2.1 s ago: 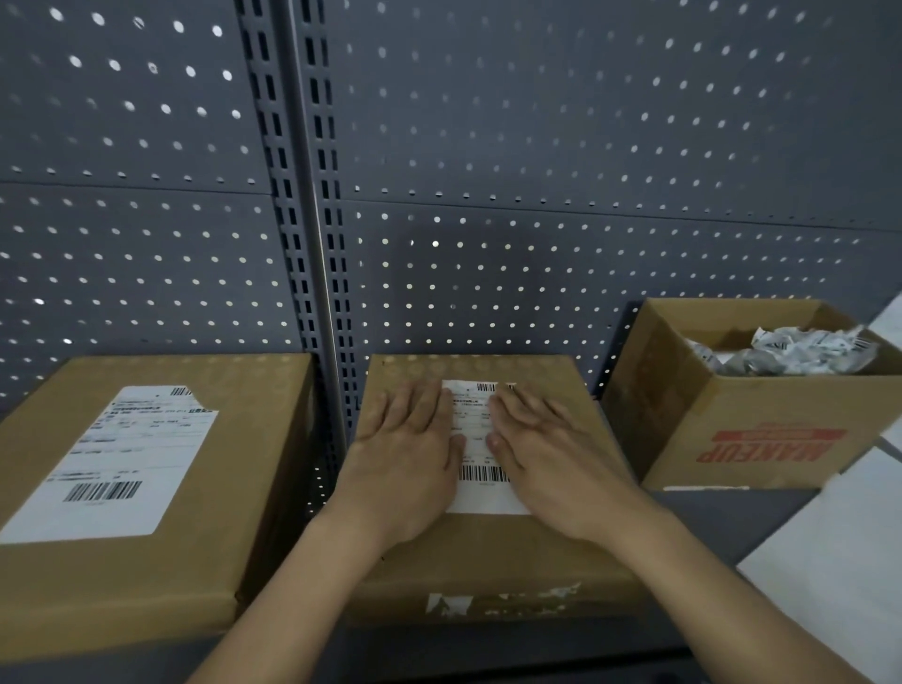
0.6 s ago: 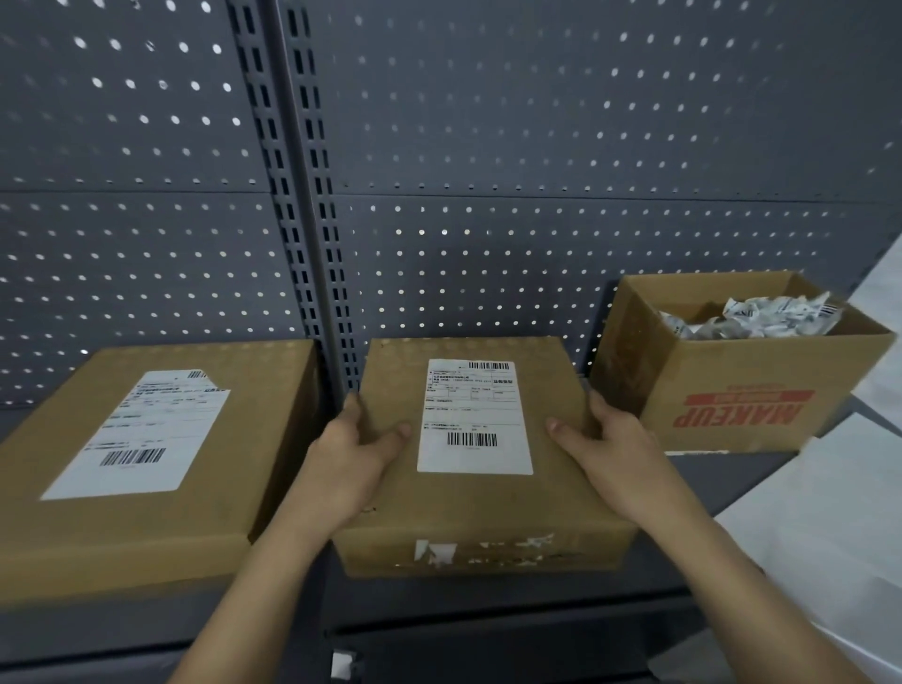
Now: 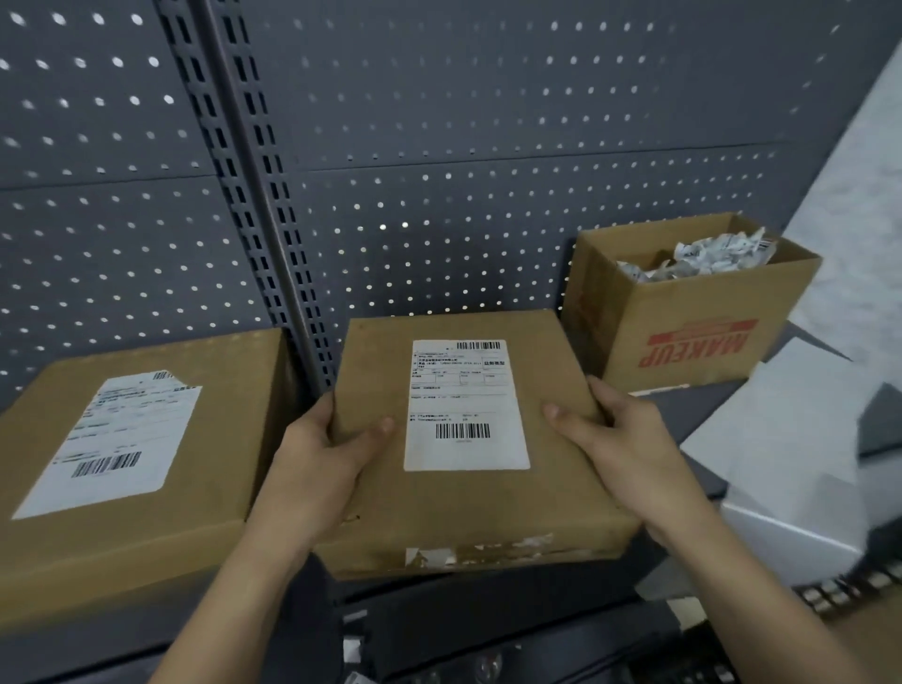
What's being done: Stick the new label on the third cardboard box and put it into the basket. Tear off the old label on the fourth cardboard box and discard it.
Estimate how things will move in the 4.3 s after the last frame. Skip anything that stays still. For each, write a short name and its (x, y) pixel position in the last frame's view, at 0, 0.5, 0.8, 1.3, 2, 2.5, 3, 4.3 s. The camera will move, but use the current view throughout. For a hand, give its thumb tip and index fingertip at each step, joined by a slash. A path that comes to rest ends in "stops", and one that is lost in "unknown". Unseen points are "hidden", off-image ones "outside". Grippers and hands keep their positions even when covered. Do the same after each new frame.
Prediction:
cardboard box with intact label and paper residue: (468, 437) (589, 504) outside outside outside outside outside outside
left hand: (389, 414)/(384, 394) (496, 435)/(484, 382) (756, 508)/(748, 463) outside outside outside outside (645, 487)/(629, 478)
right hand: (549, 403)/(548, 384) (741, 507)/(750, 478) outside outside outside outside outside (712, 478)/(700, 435)

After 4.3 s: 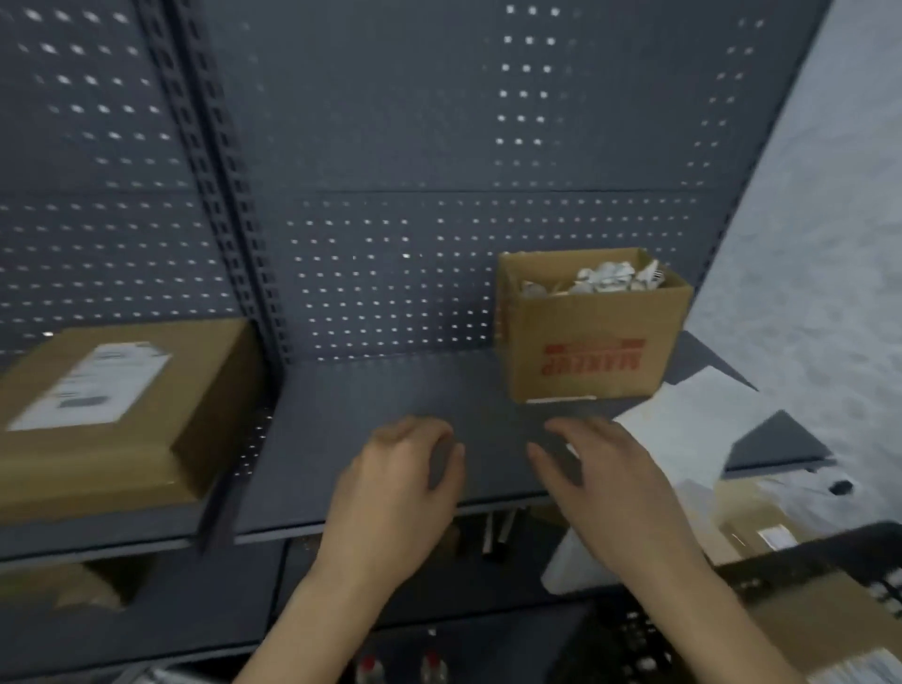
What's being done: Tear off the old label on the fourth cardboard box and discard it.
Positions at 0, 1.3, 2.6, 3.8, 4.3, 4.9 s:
cardboard box with torn label: (120, 412) (105, 412) (353, 401) (358, 410) stops
left hand: (460, 443)/(459, 439) (58, 367)/(17, 367) (287, 361)/(260, 364) (315, 344)/(314, 334) stops
right hand: (527, 446)/(539, 418) (167, 357)/(209, 337) (390, 337)/(403, 316) (403, 344)/(393, 350) (400, 338)/(394, 346) (410, 353)/(402, 351)

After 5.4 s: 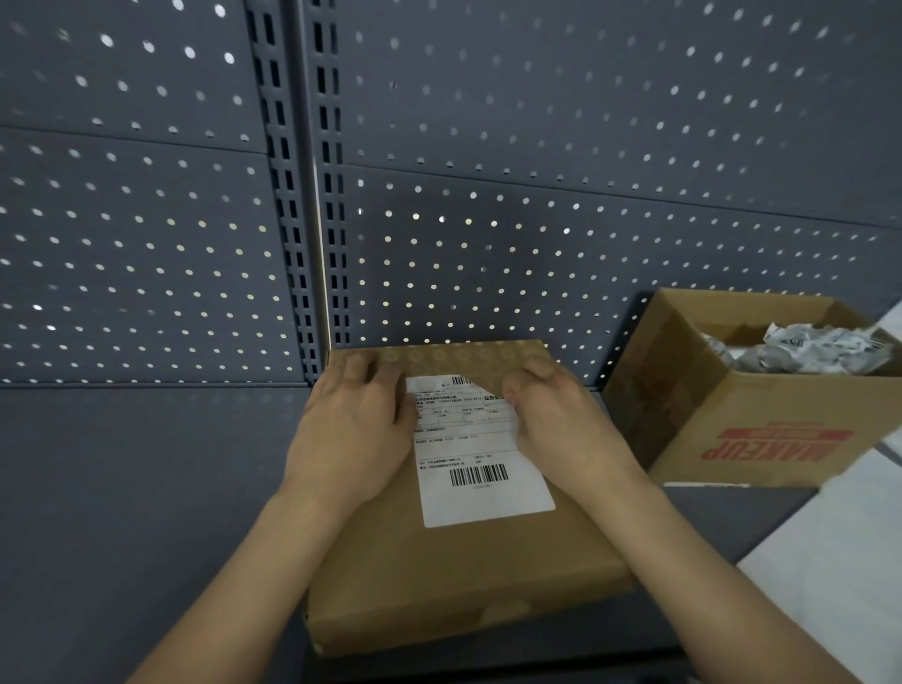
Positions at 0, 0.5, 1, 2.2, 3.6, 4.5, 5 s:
right hand: (533, 408)/(517, 406) (536, 399)/(512, 384) (528, 406)/(520, 407) (513, 404)/(521, 402) (525, 391)/(513, 394) (520, 398)/(518, 403) (523, 394)/(513, 396)

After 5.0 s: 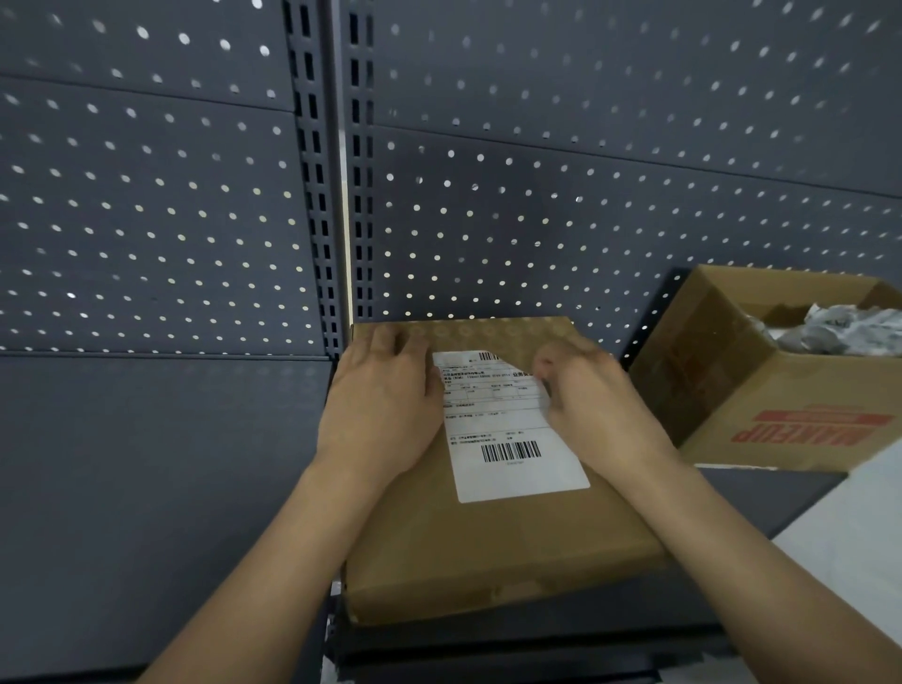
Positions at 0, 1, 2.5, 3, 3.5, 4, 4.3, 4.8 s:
torn white label strip: hidden hidden (560, 428) (564, 428) (579, 440) (608, 386) hidden hidden
right hand: (553, 372)/(542, 373) (548, 374)/(537, 373) (547, 405)/(533, 396) (562, 403)/(547, 404) (586, 398)/(561, 389) (565, 384)/(579, 396) (581, 362)/(561, 329) (555, 345)/(540, 355)

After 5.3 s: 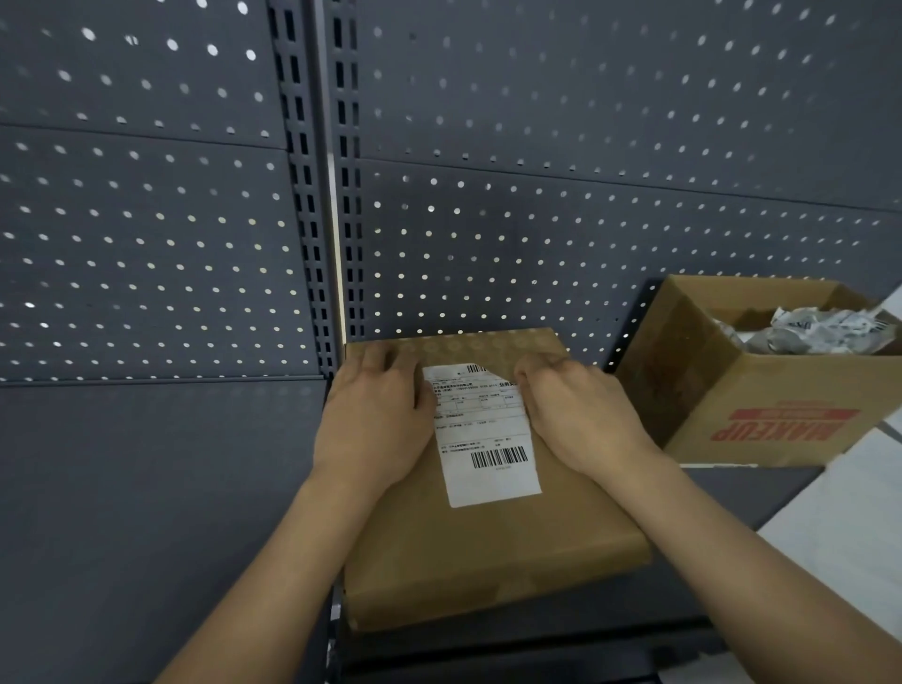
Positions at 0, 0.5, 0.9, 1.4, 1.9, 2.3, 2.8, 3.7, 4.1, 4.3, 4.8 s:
right hand: (531, 378)/(523, 380) (544, 379)/(524, 373) (537, 376)/(515, 364) (540, 378)/(532, 375) (533, 378)/(511, 374) (541, 380)/(527, 383) (529, 379)/(518, 376) (531, 379)/(507, 367) (508, 378)/(515, 385) (518, 377)/(514, 385) (524, 366)/(521, 355)

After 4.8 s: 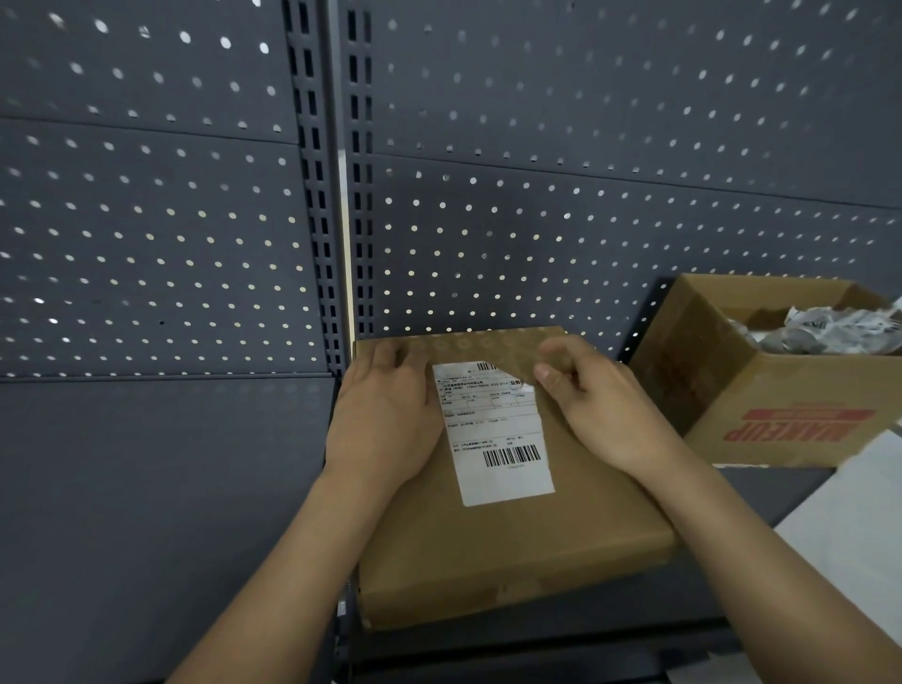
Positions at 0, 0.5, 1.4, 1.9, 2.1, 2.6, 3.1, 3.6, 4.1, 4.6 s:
thin white label scrap: (527, 392) (534, 401) (558, 455) (605, 367) hidden hidden hidden hidden hidden hidden
right hand: (536, 364)/(532, 354) (540, 379)/(537, 391) (555, 365)/(541, 362) (562, 352)/(553, 362) (562, 363)/(539, 363) (530, 373)/(522, 376) (537, 381)/(518, 387) (536, 382)/(528, 390) (551, 376)/(532, 386) (544, 377)/(527, 383)

